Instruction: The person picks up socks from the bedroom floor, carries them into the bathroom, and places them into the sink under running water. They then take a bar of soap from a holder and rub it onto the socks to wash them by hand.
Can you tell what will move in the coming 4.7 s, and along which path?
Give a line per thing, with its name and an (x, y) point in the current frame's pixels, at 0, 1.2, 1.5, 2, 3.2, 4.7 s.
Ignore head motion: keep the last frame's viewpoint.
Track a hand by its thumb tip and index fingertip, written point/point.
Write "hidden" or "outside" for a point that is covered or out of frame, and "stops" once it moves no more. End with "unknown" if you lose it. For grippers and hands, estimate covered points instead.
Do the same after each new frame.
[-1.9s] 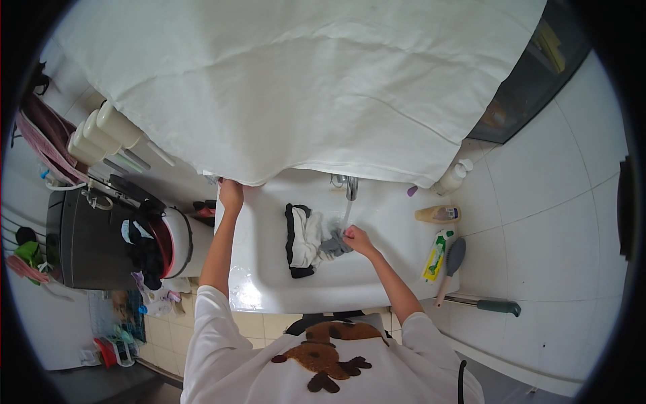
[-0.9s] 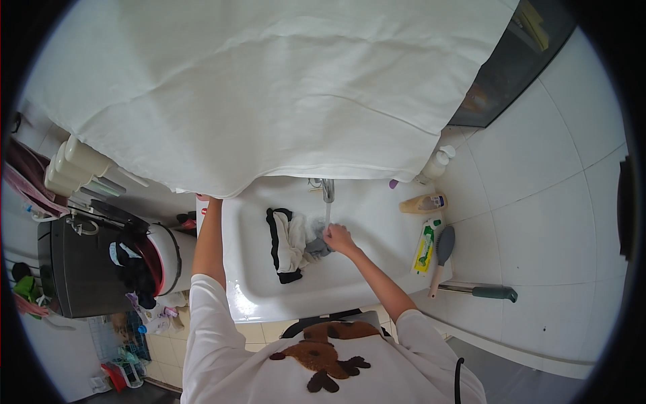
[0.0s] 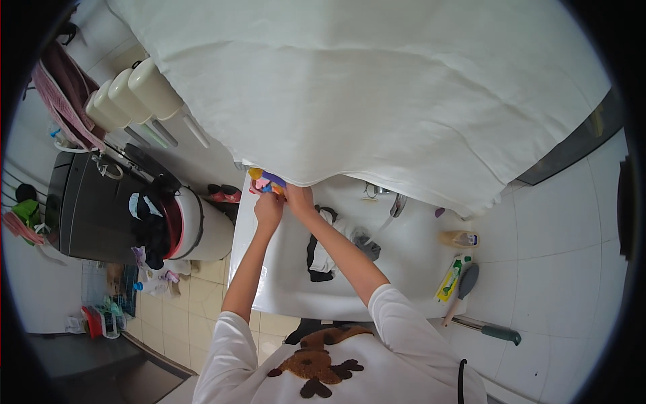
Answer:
pink soap holder: (266, 185) (278, 194) (271, 196) (260, 226) (260, 244) (262, 243)
purple scrub brush: (274, 180) (285, 187) (276, 192) (263, 222) (264, 232) (264, 232)
yellow soap piece: (254, 174) (268, 174) (259, 178) (246, 208) (266, 247) hidden
left hand: (281, 196)/(276, 201) (254, 166)/(249, 162) (252, 168)/(250, 165) (245, 210)/(242, 202) (250, 233)/(252, 235) (272, 243)/(259, 237)
right hand: (283, 189)/(286, 179) (288, 205)/(297, 182) (283, 209)/(288, 185) (274, 237)/(275, 213) (273, 239)/(282, 224) (275, 240)/(272, 217)

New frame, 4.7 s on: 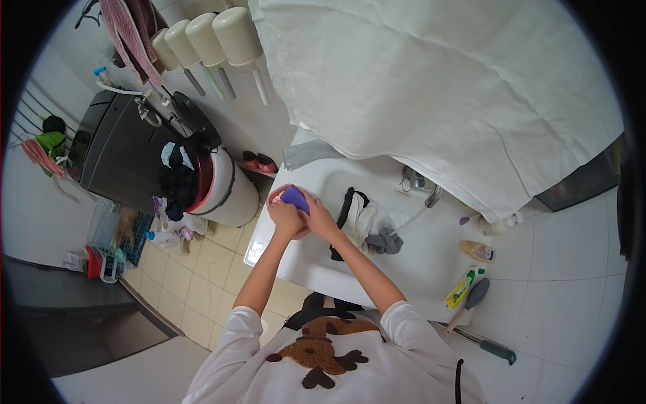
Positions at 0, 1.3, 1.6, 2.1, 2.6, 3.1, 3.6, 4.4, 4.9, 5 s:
pink soap holder: (292, 210) (287, 213) (285, 214) (304, 188) (313, 156) (319, 161) stops
purple scrub brush: (296, 199) (290, 206) (288, 210) (307, 185) (317, 151) (324, 158) stops
yellow soap piece: hidden (276, 218) (274, 219) (269, 212) (297, 207) (376, 235) (394, 237) (376, 242) stops
yellow soap piece: hidden (272, 209) (272, 209) (276, 196) (325, 186) (438, 224) (462, 227) (462, 209) (457, 201) (457, 201)
left hand: (298, 215)/(286, 207) (275, 218)/(271, 229) (272, 218)/(271, 227) (267, 208)/(268, 215) (295, 204)/(294, 212) (380, 233)/(376, 235) (397, 234)/(390, 241) (381, 238)/(378, 239) (364, 237)/(364, 222) (367, 237)/(369, 222)
right hand: (302, 212)/(304, 189) (299, 204)/(302, 202) (300, 209)/(304, 204) (315, 197)/(318, 196) (323, 158)/(329, 157) (385, 233)/(388, 231) (429, 196)/(427, 194) (393, 223)/(393, 216) (373, 245)/(374, 231) (380, 244)/(385, 231)

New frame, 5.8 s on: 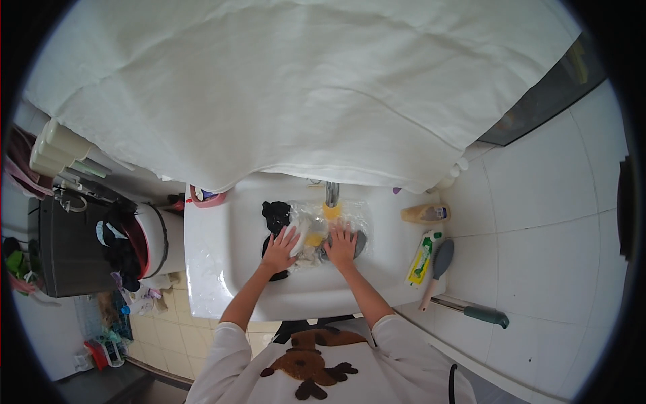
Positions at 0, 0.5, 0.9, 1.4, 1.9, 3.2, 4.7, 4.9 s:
white sock: (291, 240) (279, 248) (281, 243) (289, 242) (276, 228) (279, 245) stops
left hand: (296, 259)/(299, 235) (299, 239)/(294, 227) (299, 246)/(294, 229) (293, 246)/(289, 237) (294, 260)/(296, 240) (308, 246)/(300, 241) (306, 250)/(301, 249) (297, 247)/(297, 243)
right hand: (326, 245)/(328, 229) (329, 253)/(320, 237) (330, 249)/(327, 235) (336, 243)/(334, 237) (313, 260)/(304, 244) (321, 237)/(322, 243) (333, 249)/(331, 244) (319, 262)/(318, 255)

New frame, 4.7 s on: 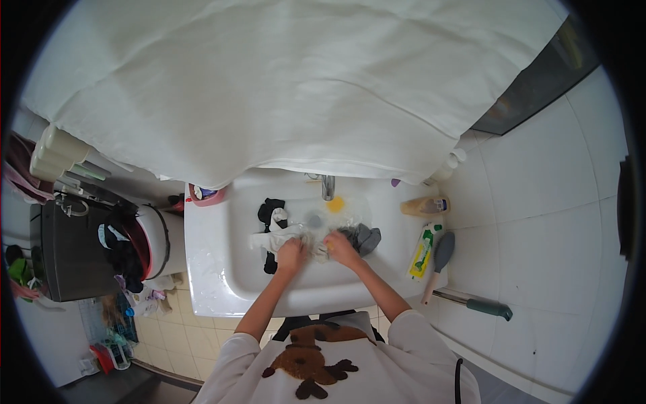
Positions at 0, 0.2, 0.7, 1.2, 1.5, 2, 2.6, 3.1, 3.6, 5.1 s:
yellow soap piece: hidden hidden (343, 246) (321, 255) (312, 256) (316, 246) (307, 262) (325, 254) (342, 247) (330, 245)
beige sock: (313, 247) (305, 249) (314, 245) (306, 254) (306, 254) (311, 262) (300, 264) (306, 258) stops
left hand: (305, 247)/(300, 246) (296, 245)/(296, 240) (300, 251)/(307, 238) (307, 239)/(318, 239) (316, 246)/(328, 242) (306, 248)/(318, 248) (297, 242)/(318, 249) (304, 264)/(317, 254) (293, 258)/(301, 250) (298, 256)/(307, 248)
right hand: (332, 245)/(330, 240) (318, 259)/(317, 252) (338, 236)/(339, 235) (315, 264)/(314, 255) (305, 255)/(309, 248) (306, 249)/(308, 245) (301, 262)/(304, 256) (327, 229)/(325, 228) (334, 232)/(331, 230) (317, 247)/(319, 243)

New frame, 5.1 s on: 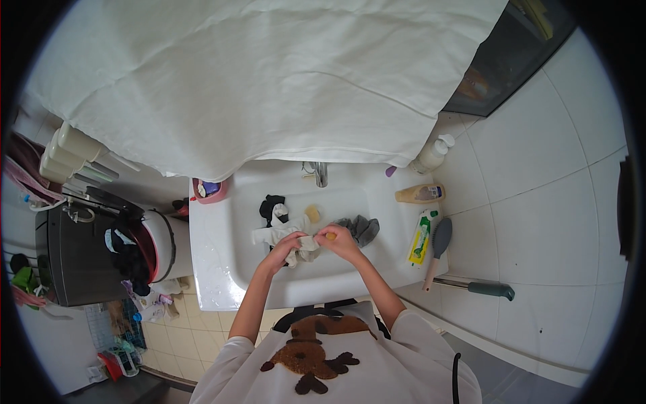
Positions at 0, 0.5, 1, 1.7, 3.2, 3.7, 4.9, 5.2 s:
yellow soap piece: (330, 236) (321, 244) (312, 251) (318, 227) (340, 250) (322, 238) hidden hidden
beige sock: (307, 246) (293, 248) (298, 257) (313, 254) (318, 244) (316, 260) (310, 266) (308, 268)
left hand: (299, 247)/(308, 239) (289, 244)/(297, 237) (299, 247)/(307, 242) (309, 244)/(317, 243) (311, 238)/(306, 231) (312, 240)/(323, 240) (304, 247)/(310, 247) (312, 248)/(317, 252)
right hand: (317, 237)/(320, 234) (352, 217)/(352, 215) (303, 250)/(305, 238) (312, 233)/(313, 227) (335, 240)/(326, 238) (312, 237)/(316, 227) (300, 258)/(299, 254) (307, 240)/(307, 235)

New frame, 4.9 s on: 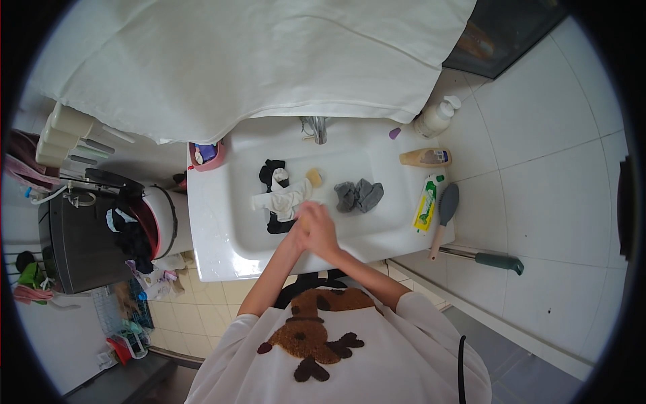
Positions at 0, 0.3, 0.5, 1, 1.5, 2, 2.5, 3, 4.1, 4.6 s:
yellow soap piece: hidden hidden hidden hidden (314, 221) (312, 222) (310, 224) hidden (318, 218) (330, 213)
beige sock: (313, 231) (312, 232) (311, 227) (309, 216) (308, 219) (318, 228) (306, 217) hidden (306, 222) (310, 219)
left hand: (308, 211)/(313, 211) (316, 211)/(321, 215) (312, 209)/(317, 210) (311, 215)/(302, 207) (309, 204)/(319, 202) (320, 205)/(329, 207) (306, 205)/(315, 203) (312, 204)/(322, 202) (310, 206)/(318, 207) (309, 192)/(321, 193)
right hand: (302, 222)/(302, 217) (310, 203)/(310, 198) (306, 216)/(304, 211) (323, 208)/(317, 204) (310, 221)/(310, 212) (312, 198)/(312, 197) (302, 219)/(311, 221) (306, 212)/(304, 206) (308, 215)/(308, 207) (315, 199)/(314, 192)

